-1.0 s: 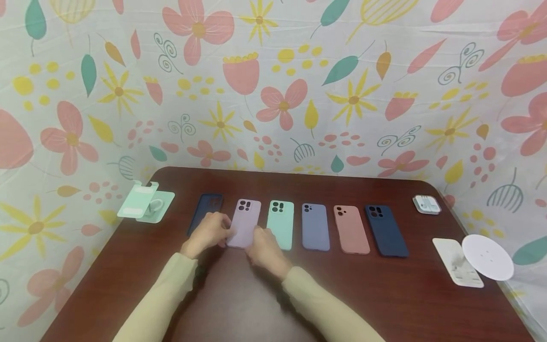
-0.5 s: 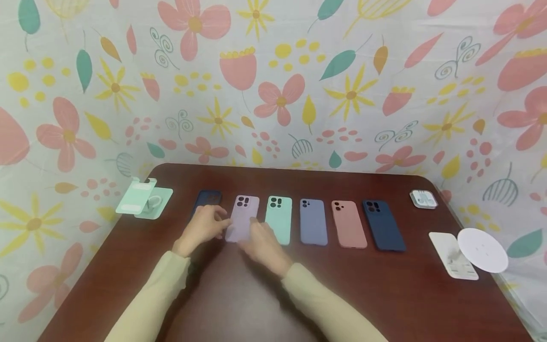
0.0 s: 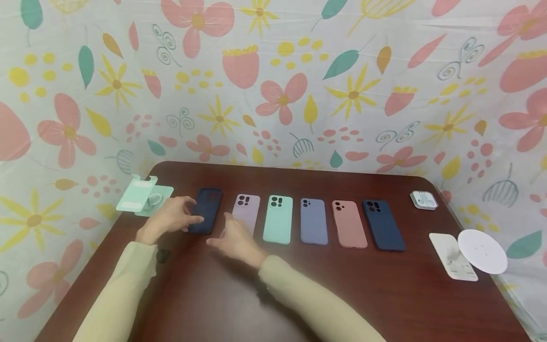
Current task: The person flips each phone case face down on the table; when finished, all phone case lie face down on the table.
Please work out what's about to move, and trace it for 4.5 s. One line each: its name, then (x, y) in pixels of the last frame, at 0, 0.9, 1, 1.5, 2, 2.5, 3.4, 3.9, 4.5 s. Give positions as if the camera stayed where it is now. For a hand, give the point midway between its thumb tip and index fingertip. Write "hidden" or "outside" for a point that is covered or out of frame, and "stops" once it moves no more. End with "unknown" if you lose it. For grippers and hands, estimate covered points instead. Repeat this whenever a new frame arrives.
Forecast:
left hand: (208, 212) (202, 219) (202, 220) (207, 216) (211, 216) (213, 215) (204, 207) (197, 208) (198, 218)
right hand: (227, 226) (221, 227) (222, 224) (222, 224) (220, 222) (216, 218) (208, 232) (211, 234) (213, 235)

